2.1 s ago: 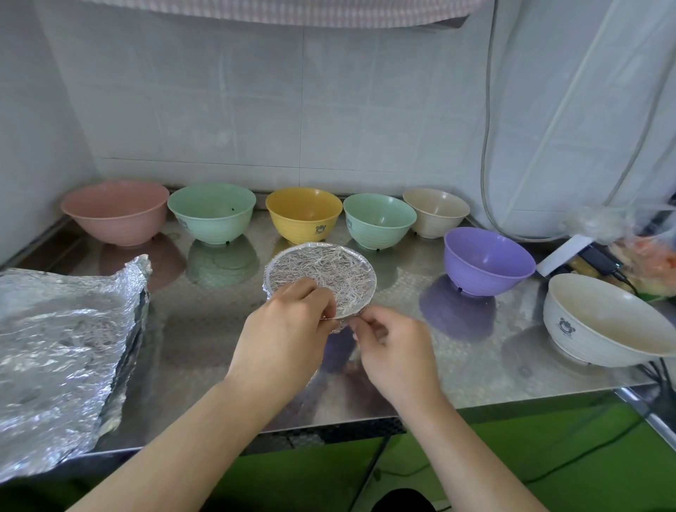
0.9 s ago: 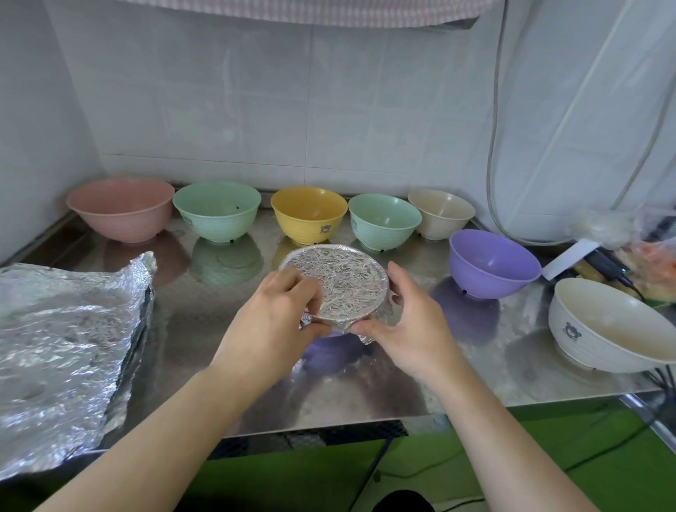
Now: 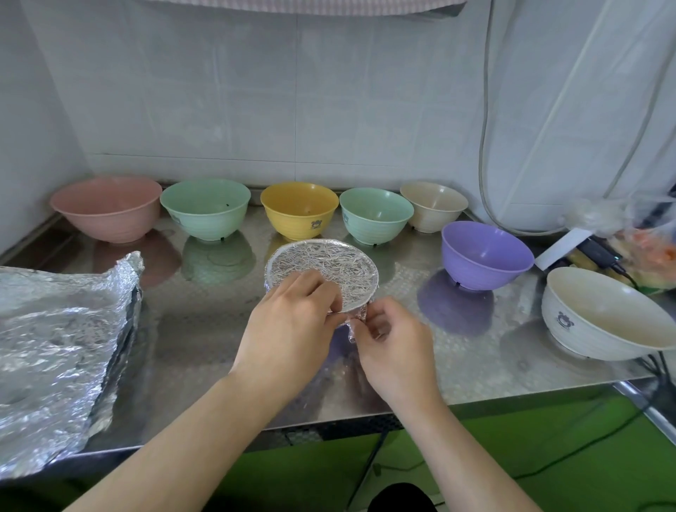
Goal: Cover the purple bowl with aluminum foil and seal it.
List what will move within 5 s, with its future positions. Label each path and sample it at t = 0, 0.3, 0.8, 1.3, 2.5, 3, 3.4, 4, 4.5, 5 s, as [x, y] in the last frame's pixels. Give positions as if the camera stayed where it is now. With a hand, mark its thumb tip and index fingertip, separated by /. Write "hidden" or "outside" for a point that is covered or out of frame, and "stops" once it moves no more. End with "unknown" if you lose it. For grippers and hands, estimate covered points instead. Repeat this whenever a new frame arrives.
purple plastic bowl: [340, 324] [337, 325] [332, 325] [327, 326] [320, 322] [317, 323] [316, 323] [311, 324] [311, 321] [311, 335]
crinkled aluminum foil sheet: [324, 272] [324, 272] [323, 272] [319, 273] [316, 278] [314, 279] [311, 280] [310, 279] [310, 278] [313, 284]
left hand: [341, 319]/[330, 312] [341, 319]/[329, 315] [340, 325]/[331, 318] [327, 315]/[317, 313] [338, 332]/[264, 255] [325, 331]/[275, 252] [335, 331]/[258, 246] [327, 339]/[255, 237] [321, 334]/[261, 238] [312, 278]/[275, 229]
right hand: [352, 317]/[360, 326] [359, 329]/[371, 338] [352, 353]/[356, 357] [389, 321]/[379, 309] [334, 333]/[370, 261] [343, 320]/[362, 281] [344, 324]/[346, 286] [330, 340]/[360, 252] [325, 340]/[350, 252] [349, 241]/[346, 231]

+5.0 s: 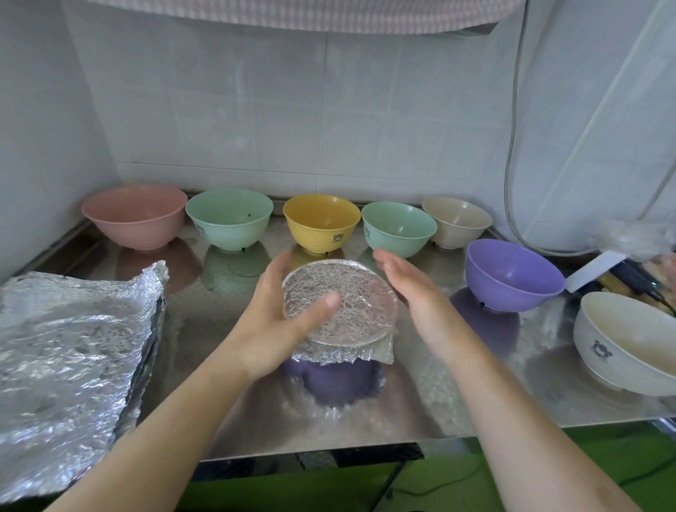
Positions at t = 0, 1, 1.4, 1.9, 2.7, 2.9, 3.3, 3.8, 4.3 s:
purple plastic bowl: [338, 357] [343, 362] [339, 360] [344, 360] [349, 360] [350, 358] [351, 364] [356, 363] [359, 362]
crinkled aluminum foil sheet: [341, 303] [343, 304] [339, 304] [344, 304] [349, 307] [350, 308] [354, 308] stops
left hand: [342, 297]/[303, 245] [285, 293]/[299, 275] [273, 283]/[296, 275] [281, 273]/[283, 264] [292, 280]/[305, 266] [282, 278]/[292, 269] [300, 276]/[308, 266] [304, 294]/[308, 271] [294, 283]/[313, 268]
right hand: [379, 260]/[373, 248] [402, 284]/[374, 287] [395, 277]/[371, 285] [391, 273]/[376, 277] [388, 277]/[380, 273] [392, 256]/[377, 255] [390, 264]/[372, 275] [391, 270]/[374, 264] [393, 276]/[382, 268]

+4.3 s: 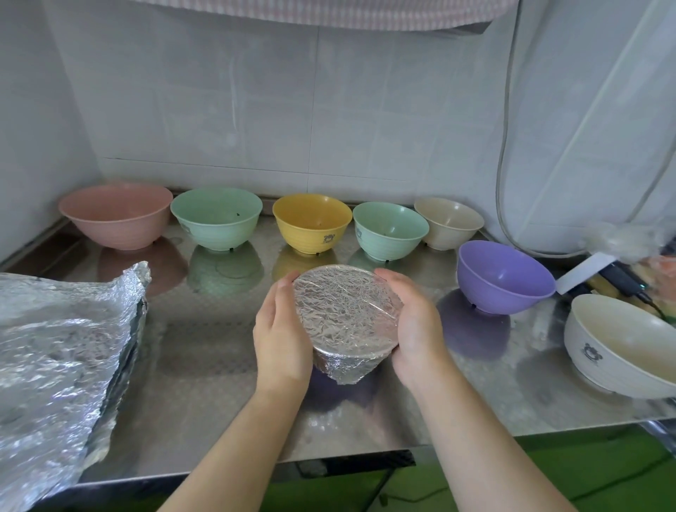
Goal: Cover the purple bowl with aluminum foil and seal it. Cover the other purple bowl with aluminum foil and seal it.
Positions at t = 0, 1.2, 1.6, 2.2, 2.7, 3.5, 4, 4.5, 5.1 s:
purple plastic bowl: [349, 366] [357, 370] [357, 371] [354, 370] [353, 373] [354, 375] [355, 370] [336, 350] [302, 317]
crinkled aluminum foil sheet: [346, 310] [354, 314] [354, 315] [356, 314] [360, 316] [360, 318] [366, 316] [340, 292] [305, 264]
left hand: [282, 285]/[302, 270] [295, 296]/[307, 275] [300, 297]/[301, 276] [300, 294]/[313, 282] [301, 287]/[313, 275] [304, 297]/[325, 280] [309, 305]/[325, 288] [282, 281]/[300, 265] [253, 258]/[275, 249]
right hand: [384, 278]/[373, 270] [406, 280]/[380, 276] [420, 283]/[382, 281] [412, 282]/[392, 292] [411, 254]/[383, 260] [406, 251]/[363, 273] [433, 302]/[400, 291] [396, 285]/[371, 275] [352, 255]/[332, 256]

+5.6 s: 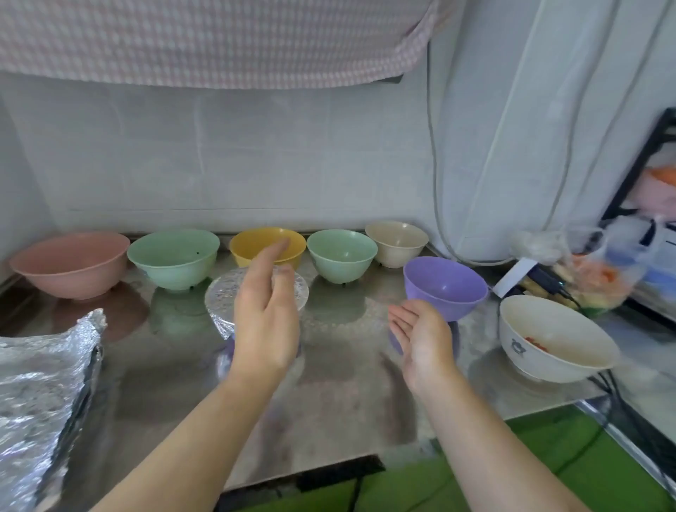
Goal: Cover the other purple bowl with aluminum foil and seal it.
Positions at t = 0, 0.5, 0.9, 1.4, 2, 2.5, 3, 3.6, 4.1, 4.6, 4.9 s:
purple plastic bowl: [229, 340] [229, 340] [229, 340] hidden hidden [299, 328] [421, 322] stops
crinkled aluminum foil sheet: [228, 296] [228, 296] [228, 296] [228, 296] [228, 296] [296, 287] [427, 285] stops
purple plastic bowl with chopped red food: [445, 287] [446, 288] [425, 294] [287, 400] [226, 409] [226, 409] [226, 409] [226, 409] [220, 403] [233, 331] [149, 365]
left hand: [282, 268]/[290, 238] [421, 302]/[422, 302] [399, 286]/[395, 283] [216, 391]/[228, 405] [160, 341]/[169, 357] [255, 268]/[270, 282] [403, 259]/[414, 266] [296, 292]/[296, 300] [149, 402]/[174, 413] [193, 329]/[210, 336] [115, 345]/[127, 334]
right hand: [409, 309]/[397, 307] [456, 294]/[463, 299] [453, 321]/[442, 303] [344, 430]/[334, 394] [303, 347]/[305, 356] [329, 287]/[320, 285] [459, 280]/[448, 280] [393, 301]/[391, 301] [297, 392]/[283, 385] [297, 322]/[298, 325] [227, 312]/[230, 298]

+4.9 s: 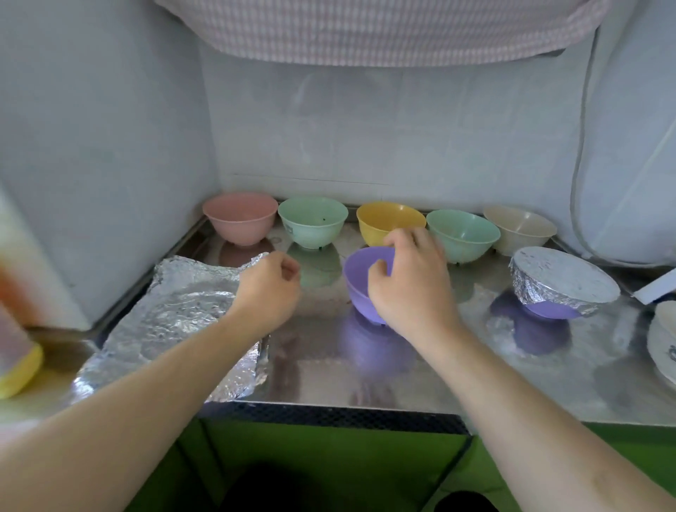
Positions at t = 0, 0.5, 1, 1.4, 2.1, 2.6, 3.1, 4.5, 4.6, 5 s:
crinkled aluminum foil sheet: [177, 322] [208, 325] [219, 319] [265, 277] [391, 278] [399, 286] [411, 290] [403, 307] [401, 307] [402, 300]
left hand: [291, 279]/[299, 272] [226, 335]/[217, 306] [205, 314]/[193, 289] [205, 276]/[197, 293] [335, 261]/[333, 277] [339, 277]/[336, 284] [385, 240]/[389, 228] [398, 255]/[389, 255] [397, 256]/[389, 255] [394, 280]/[375, 269]
right hand: [387, 265]/[387, 254] [268, 332]/[269, 336] [266, 304]/[259, 309] [321, 270]/[318, 277] [447, 273]/[466, 283] [449, 287]/[453, 289] [468, 238]/[457, 228] [429, 282]/[417, 288] [422, 278]/[417, 274] [422, 290]/[418, 294]

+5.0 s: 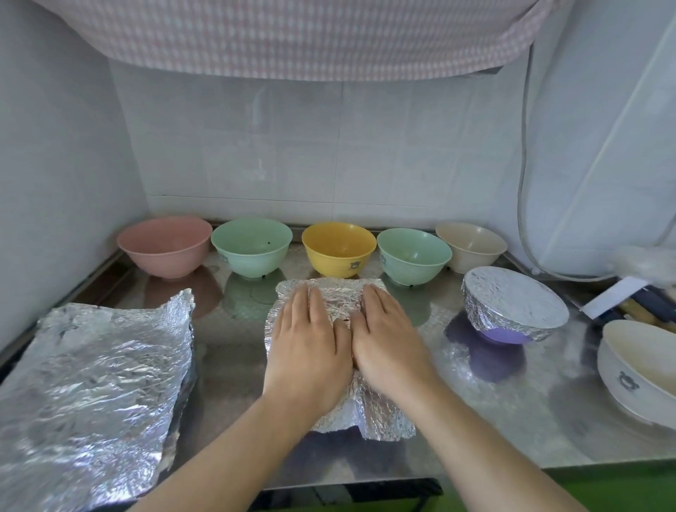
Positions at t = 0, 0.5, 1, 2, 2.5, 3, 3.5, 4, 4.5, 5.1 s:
left hand: [332, 322]/[316, 305] [336, 320]/[314, 289] [348, 301]/[345, 296] [339, 302]/[335, 308] [322, 304]/[319, 306] [344, 307]/[341, 295] [322, 325]/[323, 321] [323, 305]/[324, 292] [331, 321]/[325, 329] [368, 379]/[317, 284]
right hand: [367, 328]/[365, 330] [346, 292]/[336, 269] [377, 338]/[375, 317] [367, 307]/[376, 283] [364, 322]/[391, 292] [365, 311]/[368, 298] [365, 310]/[378, 295] [356, 320]/[372, 292] [356, 305]/[355, 282] [356, 335]/[378, 293]

